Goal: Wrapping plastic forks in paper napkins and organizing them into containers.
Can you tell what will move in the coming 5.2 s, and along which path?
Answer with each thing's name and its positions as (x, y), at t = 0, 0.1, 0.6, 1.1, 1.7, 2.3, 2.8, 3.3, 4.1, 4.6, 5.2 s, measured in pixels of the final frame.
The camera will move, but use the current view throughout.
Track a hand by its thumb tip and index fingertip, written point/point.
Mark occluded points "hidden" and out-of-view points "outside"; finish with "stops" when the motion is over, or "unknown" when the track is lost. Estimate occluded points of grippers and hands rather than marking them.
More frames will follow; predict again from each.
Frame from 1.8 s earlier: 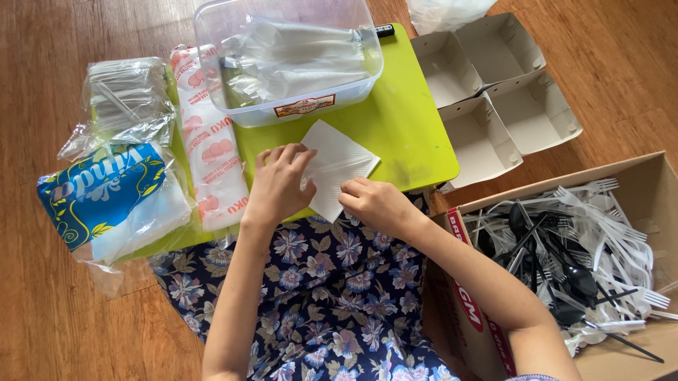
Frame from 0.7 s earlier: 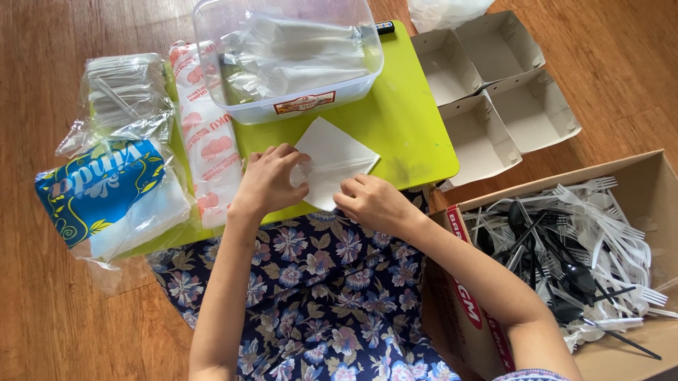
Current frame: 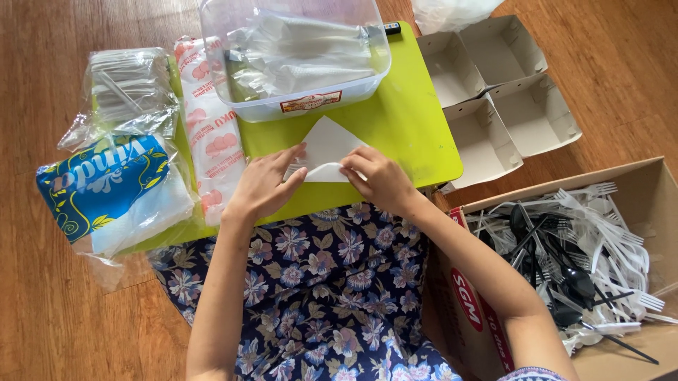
white paper napkin: (328, 155) (326, 153) (321, 154) (319, 155) (329, 148) (330, 146) (329, 143) (328, 148) (323, 168) (322, 168) (317, 161)
left hand: (308, 171)/(306, 146) (304, 166)/(305, 146) (308, 187)/(307, 160) (307, 186)/(306, 162) (308, 181)/(304, 162) (302, 184)/(302, 158) (320, 188)/(324, 161) (316, 183)/(316, 168) (308, 170)/(308, 169) (310, 192)/(310, 175) (297, 162)/(297, 160)
right hand: (345, 170)/(343, 170) (343, 163)/(340, 162) (331, 155)/(328, 153) (330, 153)/(329, 152) (327, 181)/(327, 170) (329, 181)/(327, 160) (335, 175)/(330, 165) (340, 167)/(345, 167) (343, 168)/(344, 167) (344, 169)/(343, 170) (342, 159)/(338, 157)

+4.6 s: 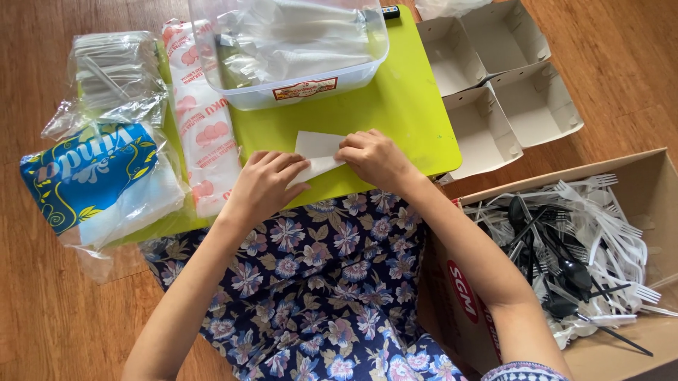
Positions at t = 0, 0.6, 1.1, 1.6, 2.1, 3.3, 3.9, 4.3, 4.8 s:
white paper napkin: (319, 158) (314, 150) (314, 143) (295, 165) (279, 163) (291, 174) (304, 180) (311, 186) (320, 180)
left hand: (306, 182)/(306, 165) (293, 151)/(293, 149) (293, 135)/(284, 128) (312, 200)/(298, 176) (284, 184)/(278, 165) (286, 192)/(293, 133) (317, 196)/(297, 166) (319, 202)/(299, 177) (227, 205)/(221, 188)
right hand: (341, 159)/(341, 160) (339, 148)/(335, 147) (342, 149)/(340, 147) (325, 177)/(323, 170) (311, 188)/(308, 177) (320, 193)/(311, 190) (317, 190)/(311, 170) (311, 200)/(308, 180) (326, 186)/(323, 166)

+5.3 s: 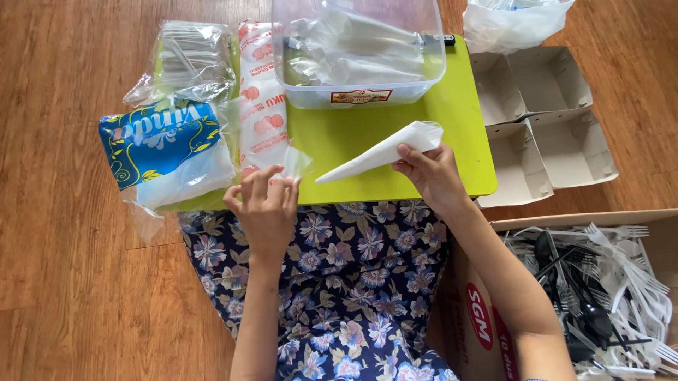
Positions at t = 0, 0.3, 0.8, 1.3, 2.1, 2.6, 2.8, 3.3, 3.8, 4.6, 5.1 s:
white paper napkin: (387, 150) (391, 145) (379, 160) (365, 175) (358, 197) (352, 200) (350, 202) (345, 207) (342, 216) (348, 222) (344, 237)
small clear plastic bag: (270, 148) (276, 152) (315, 184) (326, 226) (346, 230) (343, 231) (343, 229) (339, 230) (335, 234) (332, 239) (331, 247)
left hand: (293, 180)/(287, 186) (316, 175)/(309, 183) (356, 191)/(354, 179) (356, 205)/(352, 194) (364, 200)/(359, 199) (363, 195)/(355, 192) (363, 195)/(355, 189) (357, 191)/(353, 181) (360, 201)/(359, 186) (369, 216)/(369, 193) (376, 227)/(373, 222)
right hand: (403, 149)/(403, 138) (405, 145)/(406, 136) (375, 163)/(379, 155) (368, 182)/(374, 142) (366, 184)/(364, 168) (369, 182)/(365, 174) (370, 184)/(362, 182) (369, 194)/(358, 183) (368, 196)/(366, 190) (378, 196)/(357, 203) (388, 210)/(355, 224)

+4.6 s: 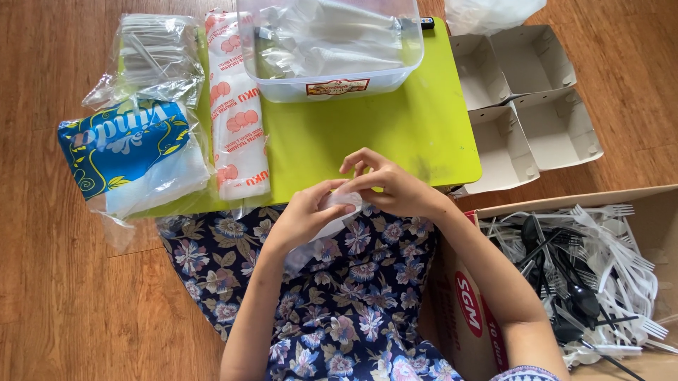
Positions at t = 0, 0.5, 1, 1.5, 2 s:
white paper napkin: (331, 216) (328, 232) (324, 225) (319, 221) (321, 219)
left hand: (352, 208)/(352, 185) (359, 219)/(357, 214) (341, 215)/(339, 199) (339, 213)/(337, 192) (342, 212)/(333, 197)
right hand: (360, 188)/(338, 196) (371, 201)/(339, 217) (366, 189)/(335, 199) (358, 189)/(358, 188) (359, 202)/(354, 199)

